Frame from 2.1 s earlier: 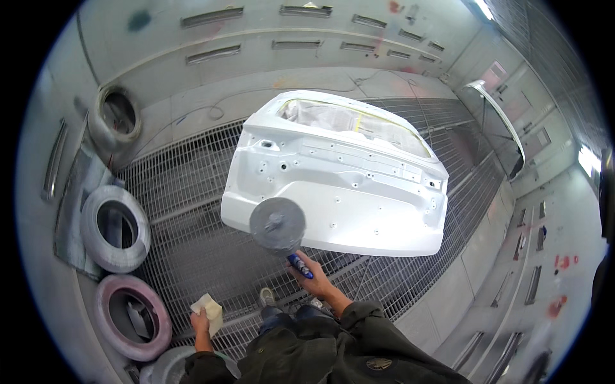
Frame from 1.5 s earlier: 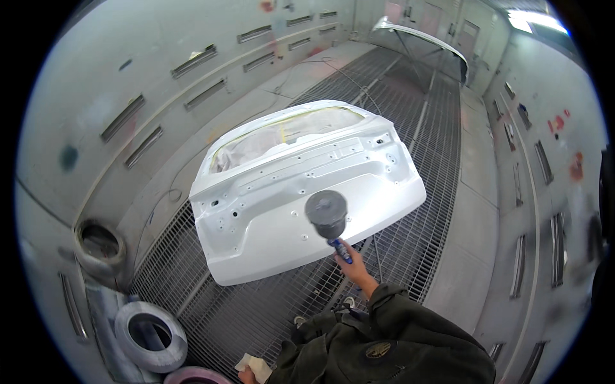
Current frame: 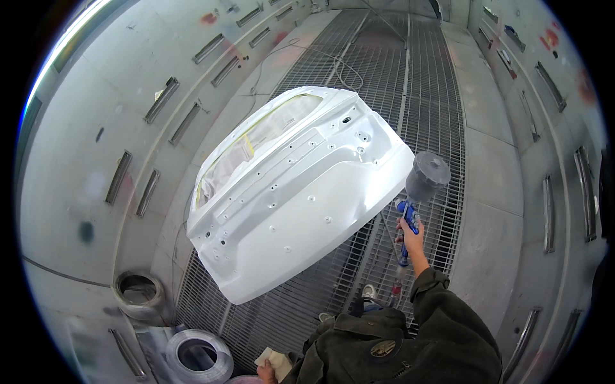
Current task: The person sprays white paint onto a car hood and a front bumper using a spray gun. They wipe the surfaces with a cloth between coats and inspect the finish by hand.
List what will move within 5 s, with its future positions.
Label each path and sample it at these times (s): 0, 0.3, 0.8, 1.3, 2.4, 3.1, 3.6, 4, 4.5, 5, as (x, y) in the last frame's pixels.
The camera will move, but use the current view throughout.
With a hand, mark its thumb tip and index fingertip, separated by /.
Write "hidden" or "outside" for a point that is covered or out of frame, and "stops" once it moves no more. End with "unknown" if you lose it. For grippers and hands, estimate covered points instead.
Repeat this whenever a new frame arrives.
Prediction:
blue spray gun with grey cup: (419, 194) (427, 200) (444, 197) (452, 146) (409, 62) (364, 41) (335, 21) (321, 6) outside outside
pale yellow wiping cloth: (275, 363) (292, 357) (333, 291) (375, 246) (445, 189) (423, 141) (383, 93) (331, 86) (278, 62) (283, 49)
left hand: (263, 359)/(262, 359) (286, 354)/(284, 354) (330, 285)/(326, 288) (371, 239)/(366, 245) (439, 187)/(441, 197) (420, 137)/(421, 145) (381, 90)/(384, 97) (328, 84)/(330, 90) (275, 61)/(276, 64) (281, 48)/(282, 50)
right hand: (404, 219)/(406, 215) (412, 226)/(409, 227) (430, 224)/(428, 220) (449, 164)/(448, 165) (423, 76)/(418, 77) (373, 47)/(370, 48) (341, 25)/(341, 28) (321, 12)/(321, 15) (313, 0)/outside outside

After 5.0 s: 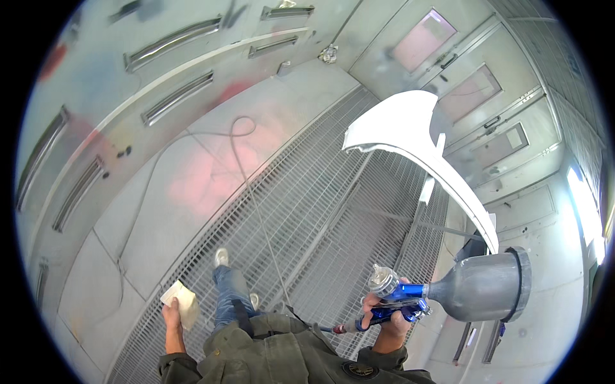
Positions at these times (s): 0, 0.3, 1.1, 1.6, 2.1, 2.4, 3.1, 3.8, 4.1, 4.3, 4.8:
blue spray gun with grey cup: (446, 292) (442, 196) (443, 137) (446, 137) (439, 130) (443, 127) (441, 129) (443, 143) (442, 149) (443, 151) (445, 162)
pale yellow wiping cloth: (181, 302) (195, 202) (343, 106) (394, 96) (376, 114) (351, 131) (390, 102) (369, 125) (379, 125) (348, 138) (380, 133)
left hand: (174, 298)/(176, 295) (192, 195)/(193, 195) (344, 104)/(344, 109) (402, 99)/(400, 94) (384, 115)/(380, 112) (357, 128)/(354, 134) (399, 107)/(398, 100) (377, 126)/(373, 126) (385, 129)/(383, 123) (354, 136)/(353, 140) (391, 136)/(385, 132)
right hand: (397, 316)/(401, 274) (405, 204)/(408, 186) (416, 133)/(413, 144) (413, 134)/(405, 142) (414, 125)/(405, 138) (413, 124)/(403, 137) (411, 126)/(401, 138) (411, 148)/(402, 152) (414, 152)/(401, 163) (419, 154)/(403, 168) (420, 167)/(409, 177)

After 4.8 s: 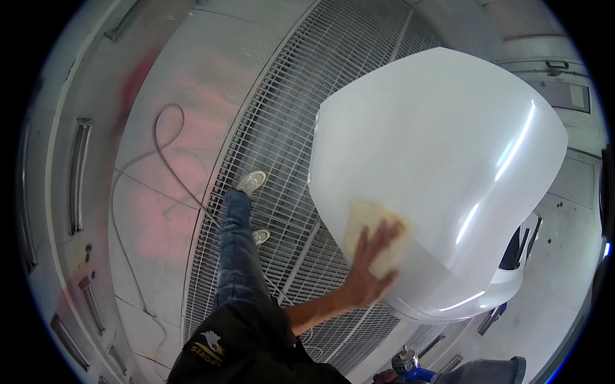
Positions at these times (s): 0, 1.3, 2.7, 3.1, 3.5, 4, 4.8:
blue spray gun with grey cup: (452, 373) (524, 322) outside outside outside outside outside
pale yellow wiping cloth: (378, 237) (466, 70) (471, 194) (309, 157) (356, 223) (433, 286) (499, 295)
left hand: (400, 270)/(394, 228) (490, 100)/(490, 75) (454, 242)/(481, 226) (316, 163)/(320, 167) (370, 234)/(366, 209) (420, 305)/(438, 288) (479, 310)/(488, 305)
right hand: outside/(382, 379) (422, 333)/(400, 334) outside outside outside outside outside/(444, 377)

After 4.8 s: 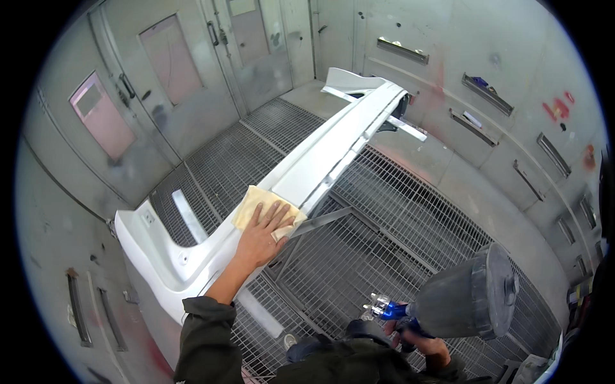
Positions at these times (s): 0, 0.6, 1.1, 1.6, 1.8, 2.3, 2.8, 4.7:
blue spray gun with grey cup: (440, 305) (499, 216) (500, 149) (491, 114) (485, 103) (454, 77) (419, 61) (408, 76)
pale yellow wiping cloth: (268, 211) (346, 127) (374, 98) (391, 94) (394, 91) (386, 90) (368, 93) (397, 124)
left hand: (289, 237)/(295, 218) (363, 143)/(363, 130) (387, 110)/(387, 101) (402, 103)/(398, 97) (405, 99)/(400, 94) (399, 94)/(392, 99) (379, 93)/(374, 100) (406, 124)/(398, 124)
right hand: (405, 333)/(400, 303) (476, 236)/(468, 220) (486, 157)/(478, 153) (485, 120)/(475, 116) (479, 108)/(470, 108) (450, 80)/(443, 82) (421, 64)/(414, 68) (411, 77)/(412, 85)

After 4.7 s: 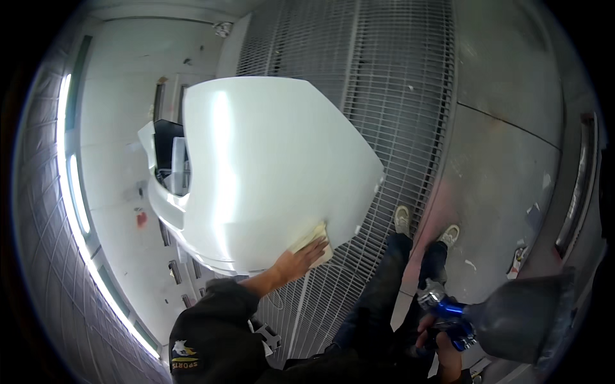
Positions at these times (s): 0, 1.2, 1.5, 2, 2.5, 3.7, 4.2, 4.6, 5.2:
blue spray gun with grey cup: (490, 319) hidden hidden hidden hidden (157, 25) (152, 70) (148, 98) (139, 103)
pale yellow wiping cloth: (312, 246) (379, 262) (385, 227) (396, 152) (393, 60) (198, 186) (210, 116) (227, 60) (162, 209)
left hand: (312, 264)/(327, 248) (380, 264)/(382, 263) (383, 231)/(389, 231) (391, 154)/(411, 163) (392, 58)/(411, 67) (198, 169)/(210, 176) (213, 85)/(219, 87) (219, 63)/(234, 62) (168, 198)/(162, 213)

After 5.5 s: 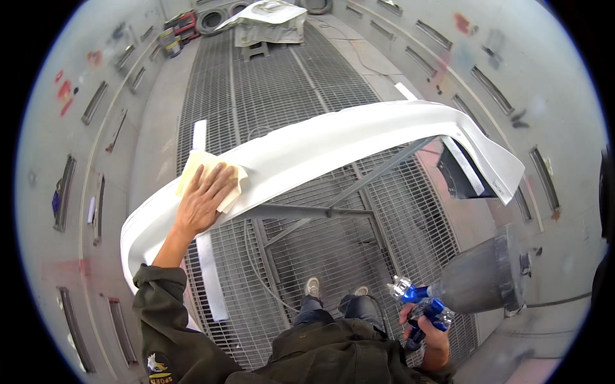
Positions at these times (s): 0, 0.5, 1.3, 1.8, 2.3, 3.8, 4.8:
blue spray gun with grey cup: (455, 289) (469, 273) (492, 268) (482, 232) (479, 246) (535, 235) (550, 262)
pale yellow wiping cloth: (211, 180) (334, 123) (423, 120) (324, 154) (155, 271) (441, 161) (468, 151)
left hand: (221, 204)/(236, 179) (334, 146)/(359, 132) (437, 145)/(439, 135) (342, 185)/(351, 161) (170, 277)/(164, 262) (437, 156)/(438, 153) (477, 152)/(467, 153)
right hand: (419, 317)/(415, 300) (438, 297)/(435, 278) (477, 277)/(464, 272) (468, 257)/(451, 252) (444, 285)/(426, 274) (519, 254)/(508, 247) (534, 270)/(525, 267)

